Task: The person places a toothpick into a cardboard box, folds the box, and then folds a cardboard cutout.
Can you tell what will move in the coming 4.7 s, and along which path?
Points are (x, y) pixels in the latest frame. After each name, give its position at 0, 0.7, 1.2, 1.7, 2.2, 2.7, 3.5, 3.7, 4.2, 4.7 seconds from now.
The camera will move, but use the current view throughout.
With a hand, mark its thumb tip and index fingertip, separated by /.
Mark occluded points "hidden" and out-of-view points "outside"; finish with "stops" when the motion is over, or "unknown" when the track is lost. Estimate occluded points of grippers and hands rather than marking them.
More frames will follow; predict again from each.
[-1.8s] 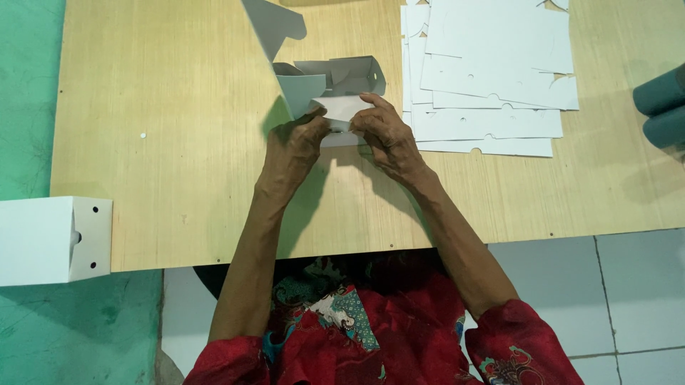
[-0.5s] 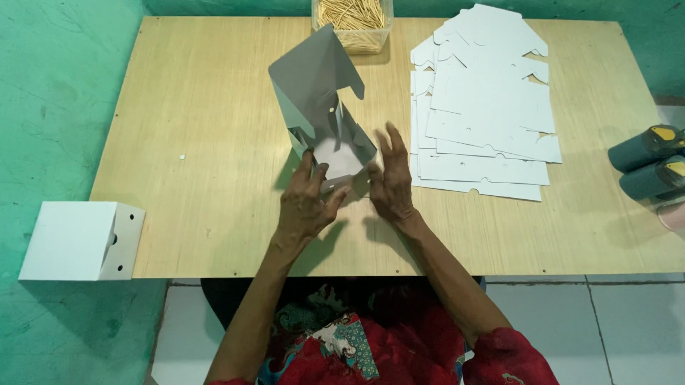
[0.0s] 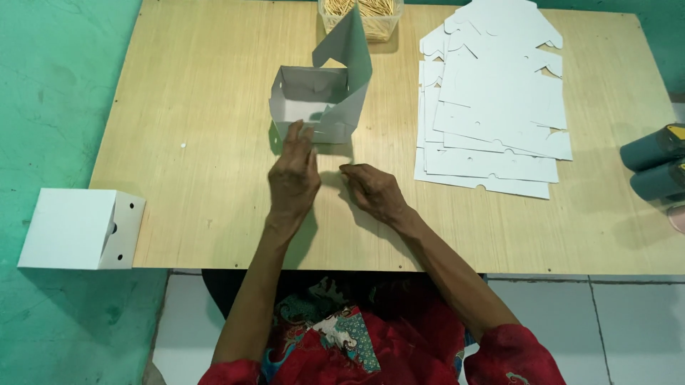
left hand: (310, 153)/(313, 129) (316, 135)/(316, 136) (318, 131)/(315, 133) (320, 126)/(321, 126) (317, 120)/(320, 125) (316, 119)/(318, 128) (320, 126)/(320, 130) (321, 127)/(322, 131) (318, 121)/(316, 129) (322, 128)/(321, 129)
right hand: (347, 177)/(339, 168) (327, 121)/(328, 118) (354, 109)/(359, 115) (354, 118)/(356, 130) (348, 116)/(346, 125) (335, 112)/(338, 123) (340, 118)/(342, 130) (347, 112)/(349, 124) (334, 126)/(338, 138) (362, 152)/(360, 150)

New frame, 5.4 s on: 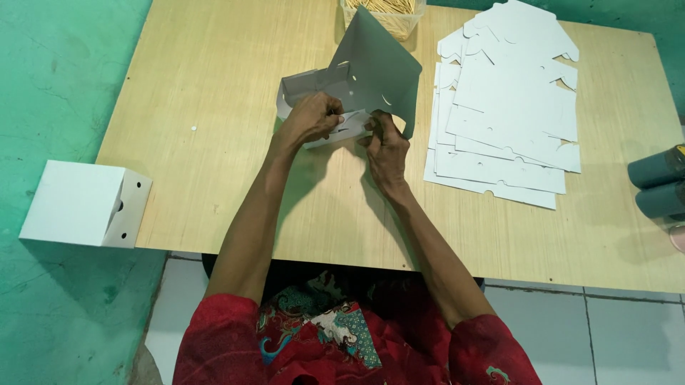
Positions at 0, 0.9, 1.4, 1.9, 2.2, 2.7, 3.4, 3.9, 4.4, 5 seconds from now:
left hand: (339, 119)/(343, 122) (337, 122)/(338, 127) (336, 119)/(337, 121) (311, 114)/(298, 94) (306, 105)/(296, 89) (309, 104)/(306, 105) (316, 105)/(310, 106) (330, 110)/(326, 101) (327, 124)/(329, 118) (323, 119)/(329, 118)
right hand: (378, 122)/(371, 114) (365, 122)/(363, 115) (364, 121)/(359, 116) (364, 129)/(370, 100) (365, 145)/(358, 135) (375, 133)/(372, 129) (376, 114)/(370, 138) (381, 111)/(370, 131) (381, 127)/(378, 133) (354, 158)/(342, 149)

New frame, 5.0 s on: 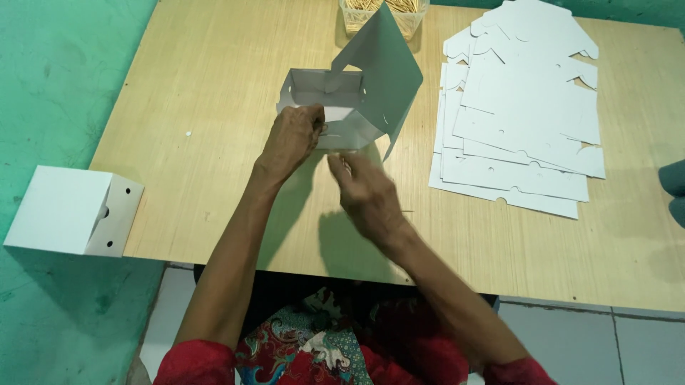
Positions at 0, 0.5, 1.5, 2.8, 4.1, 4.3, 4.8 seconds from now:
left hand: (317, 127)/(323, 127) (320, 126)/(325, 127) (332, 126)/(327, 134) (325, 131)/(330, 133) (323, 139)/(318, 149) (307, 146)/(314, 138) (337, 147)/(325, 164)
right hand: (345, 168)/(331, 159) (372, 119)/(371, 130) (359, 137)/(355, 136) (353, 176)/(334, 131) (350, 141)/(342, 137) (374, 139)/(363, 130) (359, 144)/(353, 136)

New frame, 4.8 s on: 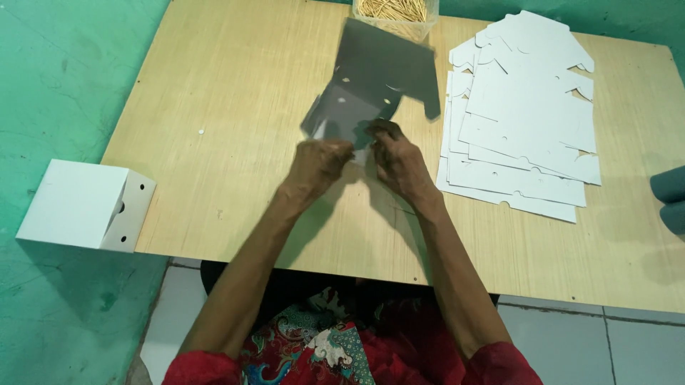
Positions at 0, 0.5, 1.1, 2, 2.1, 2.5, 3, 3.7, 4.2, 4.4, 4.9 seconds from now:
white cardboard box with open lid: (359, 109) (364, 100) (328, 126) (319, 124) (322, 125) (308, 125) (286, 126) (221, 114) (225, 114) stops
left hand: (350, 146)/(338, 162) (324, 146)/(326, 150) (346, 180)/(338, 157) (309, 168)/(317, 167) (313, 165)/(319, 168) (301, 164)/(302, 166) (306, 176)/(291, 156) (260, 168)/(215, 131) (262, 173)/(221, 135) stops
right hand: (373, 143)/(367, 135) (375, 157)/(366, 134) (339, 184)/(345, 156) (356, 164)/(353, 163) (355, 163)/(353, 163) (342, 172)/(343, 137) (332, 176)/(330, 145) (272, 157)/(273, 125) (272, 160)/(273, 123) stops

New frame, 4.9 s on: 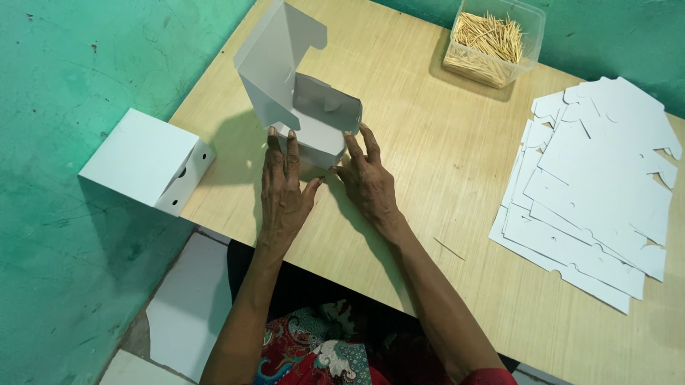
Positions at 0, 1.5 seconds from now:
left hand: (320, 178)/(295, 131) (387, 200)/(375, 161)
right hand: (334, 169)/(348, 133) (394, 151)/(434, 127)

